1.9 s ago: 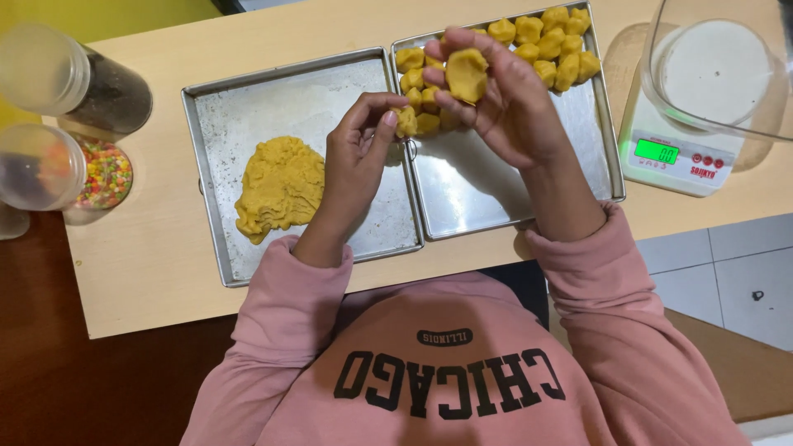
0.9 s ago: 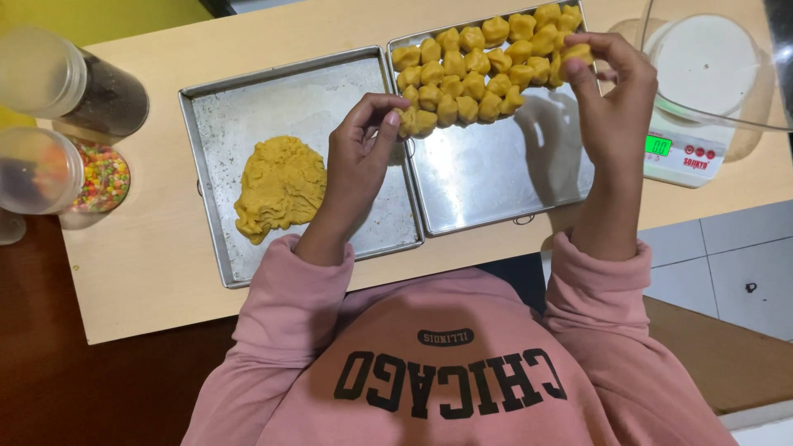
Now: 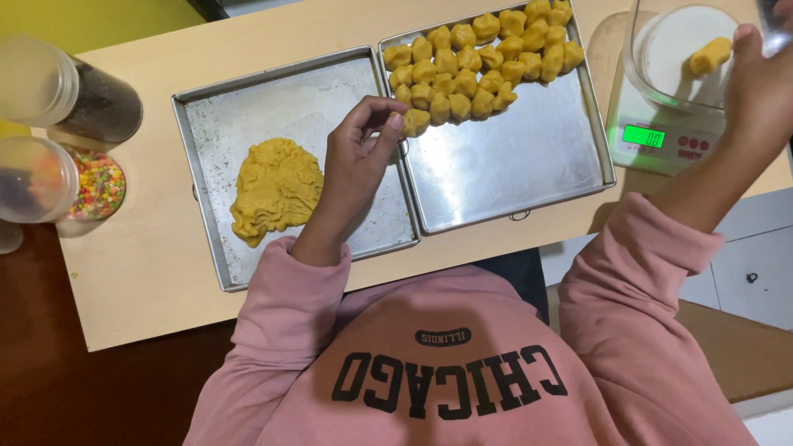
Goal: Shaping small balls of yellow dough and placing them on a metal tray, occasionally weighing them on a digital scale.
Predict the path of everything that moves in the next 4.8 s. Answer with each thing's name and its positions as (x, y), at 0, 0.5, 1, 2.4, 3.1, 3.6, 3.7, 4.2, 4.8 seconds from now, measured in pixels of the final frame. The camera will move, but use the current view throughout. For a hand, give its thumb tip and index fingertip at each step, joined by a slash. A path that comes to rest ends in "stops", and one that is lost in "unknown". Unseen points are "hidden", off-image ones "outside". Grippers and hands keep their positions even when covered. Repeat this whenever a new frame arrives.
small yellow dough ball: (710, 56) (710, 56) (710, 56) (540, 81) (524, 93) stops
large yellow dough lump: (276, 190) (276, 190) (276, 190) (276, 190) (276, 190) (277, 184) (277, 182) (259, 200) (259, 192)
left hand: (398, 118)/(406, 114) (404, 121)/(402, 101) (398, 112)/(403, 104) (407, 126)/(409, 102) (414, 132)/(400, 116) (289, 210)/(226, 163) (304, 223)/(227, 170) (254, 254)/(173, 181) (223, 238)/(169, 190)
right hand: (755, 32)/(768, 22) (450, 95)/(445, 86) (460, 94)/(454, 87) (540, 86)/(541, 54) (437, 137)/(436, 87) (325, 154)/(316, 138) (303, 177)/(285, 138) (267, 255)/(207, 177) (253, 204)/(231, 174)

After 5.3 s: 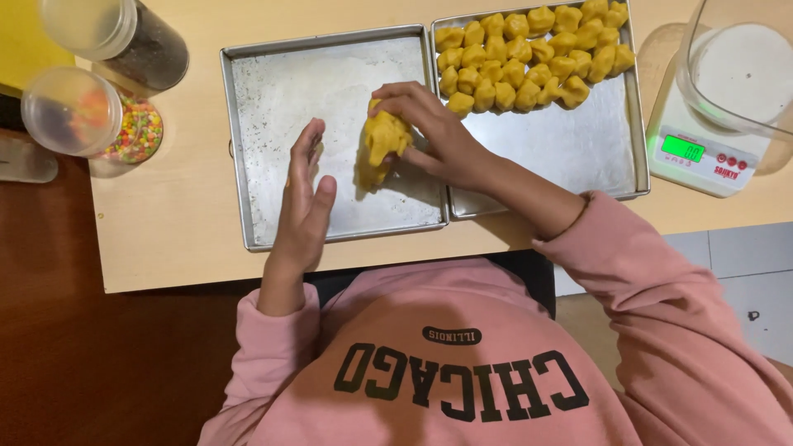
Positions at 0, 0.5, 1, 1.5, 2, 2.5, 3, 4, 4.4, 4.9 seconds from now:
large yellow dough lump: (382, 144) (391, 119) (393, 142) (404, 148) (415, 153) (391, 149) (393, 147) (392, 155) (388, 154) (394, 153)
left hand: (329, 177)/(315, 123) (378, 143)/(348, 98) (374, 131)/(353, 88) (440, 130)/(420, 94) (423, 122)/(423, 94) (362, 107)/(371, 79) (356, 107)/(372, 89) (366, 134)/(385, 114) (351, 127)/(358, 110) (351, 107)/(361, 98)
right hand: (383, 146)/(372, 113) (377, 157)/(356, 134) (392, 171)/(355, 132) (419, 72)/(404, 46) (427, 64)/(406, 48) (391, 139)/(381, 98) (400, 104)/(395, 89) (379, 146)/(370, 96) (381, 132)/(377, 115) (419, 67)/(395, 58)

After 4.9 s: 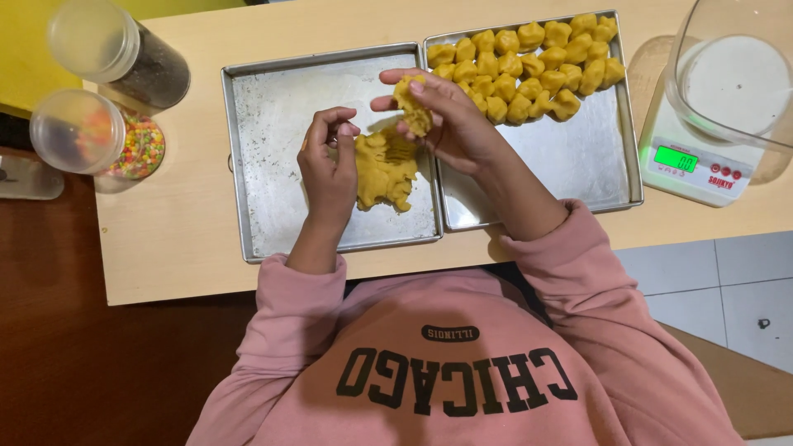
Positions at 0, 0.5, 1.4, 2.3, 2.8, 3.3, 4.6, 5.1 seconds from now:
oval yellow dough piece: (413, 104) (427, 97) (418, 97) (423, 101) (421, 98) (423, 101) (436, 111) (416, 118)
right hand: (407, 89)/(385, 80) (418, 90)/(403, 89) (394, 126)/(392, 85) (407, 132)/(400, 97) (409, 110)/(396, 84) (407, 105)/(394, 92) (423, 84)/(409, 83) (429, 75)/(409, 111)

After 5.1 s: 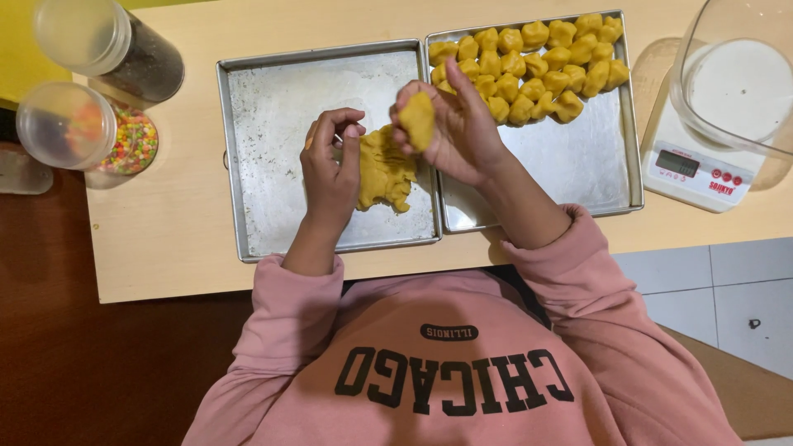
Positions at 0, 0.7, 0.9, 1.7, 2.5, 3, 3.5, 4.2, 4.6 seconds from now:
oval yellow dough piece: (416, 120) (455, 125) (427, 110) (415, 97) (448, 87) (461, 91) (462, 79) (463, 78) (455, 69)
round yellow dough piece: hidden hidden hidden hidden (415, 113) (405, 108) (401, 108) (388, 104) (383, 104)
left hand: (351, 127)/(362, 119) (351, 127)/(362, 121) (351, 129)/(364, 123) (418, 109)/(425, 74) (416, 107)/(422, 102) (403, 99)/(417, 89) (404, 99)/(414, 90) (383, 92)/(406, 80) (382, 92)/(403, 92)
right hand: (430, 76)/(409, 113) (442, 65)/(447, 124) (437, 71)/(404, 84) (419, 114)/(404, 57) (459, 87)/(443, 72) (465, 88)/(453, 83) (462, 81)/(455, 64) (459, 77)/(443, 75) (483, 60)/(443, 36)

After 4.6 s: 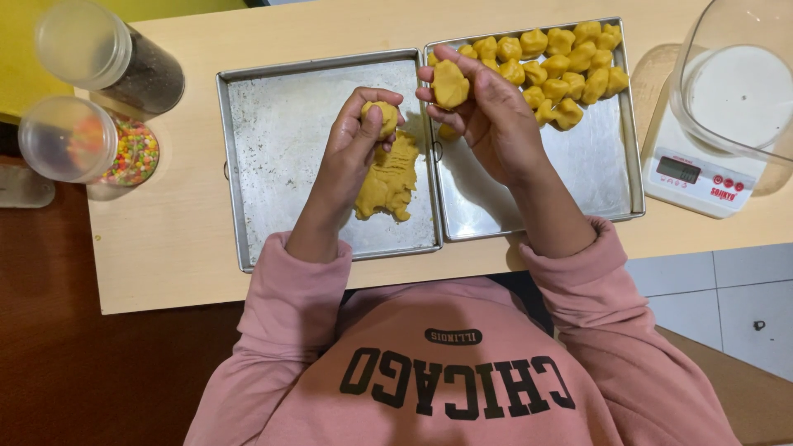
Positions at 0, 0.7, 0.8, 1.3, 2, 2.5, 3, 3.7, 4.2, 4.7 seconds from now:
oval yellow dough piece: (450, 84) (454, 90) (455, 88) (707, 43) (776, 98) (776, 98) (776, 98) (755, 92) (765, 85) (572, 93)
round yellow dough piece: (379, 119) (370, 117) (368, 116) (367, 122) (391, 132) (404, 135) (406, 137) (406, 134) (408, 133) (401, 128)
left hand: (378, 107)/(399, 106) (384, 109)/(390, 108) (389, 111)/(388, 104) (393, 119)/(386, 107) (416, 137)/(402, 113) (417, 150)/(393, 71) (423, 141)/(429, 102) (420, 141)/(423, 98) (423, 140)/(425, 97) (415, 134)/(417, 89)
right hand: (477, 74)/(439, 50) (460, 87)/(441, 74) (443, 105)/(435, 64) (717, 45)/(716, 30) (460, 135)/(457, 124) (405, 147)/(406, 128) (421, 132)/(411, 126) (759, 80)/(764, 72) (737, 83)/(771, 75) (571, 97)/(559, 77)

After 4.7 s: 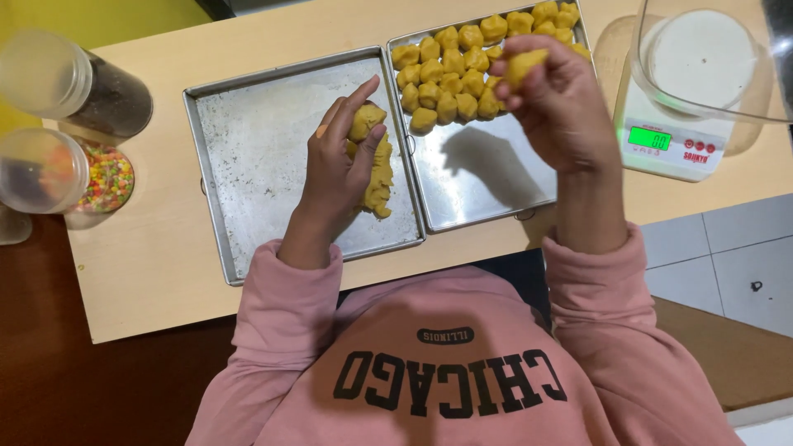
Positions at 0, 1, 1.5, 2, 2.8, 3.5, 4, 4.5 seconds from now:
oval yellow dough piece: (525, 67) (393, 104) (386, 109) (401, 98) (558, 78) (712, 58) stops
round yellow dough piece: (365, 121) (356, 131) (355, 131) (364, 120) (355, 138) (361, 121) (368, 112) (370, 118)
left hand: (380, 125)/(376, 81) (384, 119)/(371, 131) (374, 116)/(372, 132) (359, 112)/(370, 134) (355, 127)/(369, 129) (371, 120)/(365, 107) (378, 115)/(371, 99) (370, 113)/(366, 94)
right hand: (526, 71)/(513, 54) (383, 118)/(373, 96) (378, 123)/(366, 97) (395, 105)/(387, 97) (735, 17)/(740, 32) (375, 129)/(365, 107) (385, 125)/(383, 105) (729, 23)/(755, 14)

